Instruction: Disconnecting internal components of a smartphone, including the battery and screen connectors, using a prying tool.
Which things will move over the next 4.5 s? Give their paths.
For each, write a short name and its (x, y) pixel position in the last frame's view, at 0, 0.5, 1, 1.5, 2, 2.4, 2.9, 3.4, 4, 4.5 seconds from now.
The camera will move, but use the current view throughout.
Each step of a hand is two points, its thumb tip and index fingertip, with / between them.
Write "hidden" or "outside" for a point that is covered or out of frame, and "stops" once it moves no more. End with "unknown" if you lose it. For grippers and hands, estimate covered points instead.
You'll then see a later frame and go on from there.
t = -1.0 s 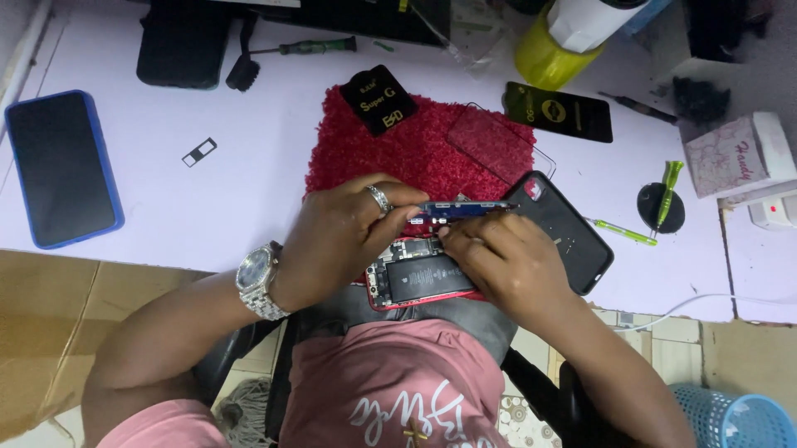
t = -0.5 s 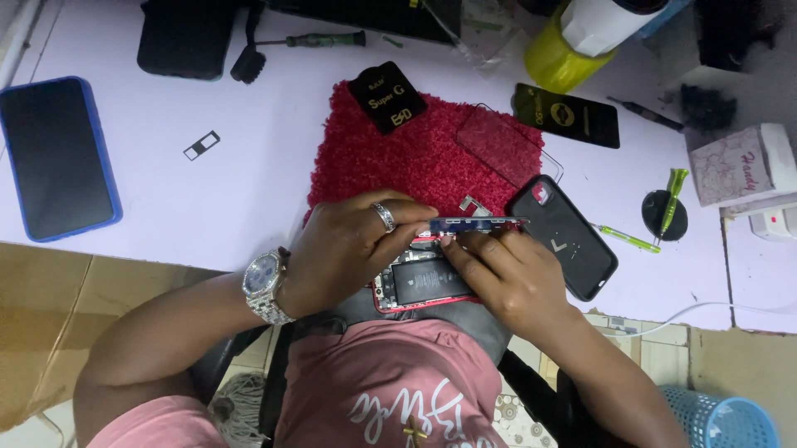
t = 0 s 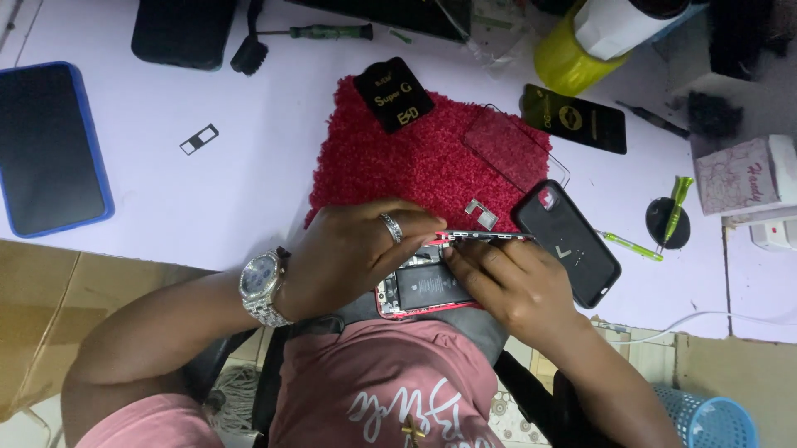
blue-backed smartphone screen panel: (466, 235) (462, 237) (461, 237) (460, 241) (460, 242) (458, 242) (455, 235) (452, 223) (436, 207) (440, 207)
left hand: (423, 232)/(442, 230) (425, 234)/(444, 233) (423, 235)/(441, 237) (420, 238)/(434, 242) (420, 234)/(433, 245) (418, 235)/(431, 243) (413, 230)/(428, 235) (415, 231)/(431, 217) (387, 182)/(419, 191) (388, 173)/(417, 177)
right hand: (462, 277)/(447, 256) (460, 275)/(448, 258) (457, 274)/(448, 260) (465, 277)/(448, 264) (462, 273)/(449, 261) (465, 274)/(448, 261) (466, 263)/(446, 253) (464, 262)/(444, 249) (466, 258)/(447, 240) (470, 265)/(452, 243)

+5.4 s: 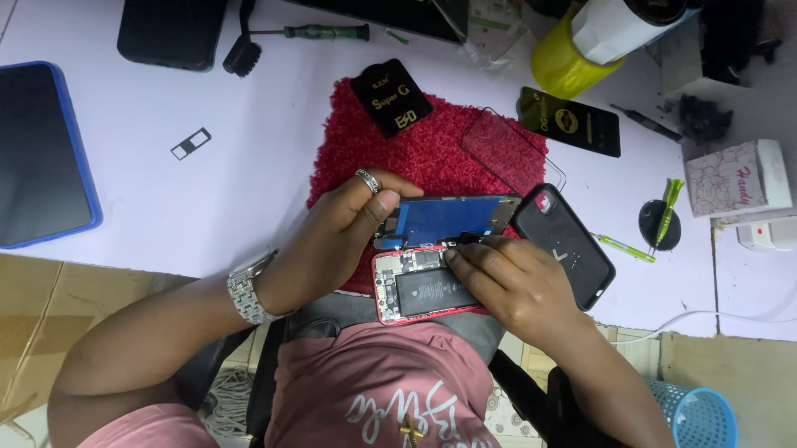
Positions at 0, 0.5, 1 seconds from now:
left hand: (391, 184)/(421, 186) (392, 194)/(425, 193) (396, 203)/(426, 204)

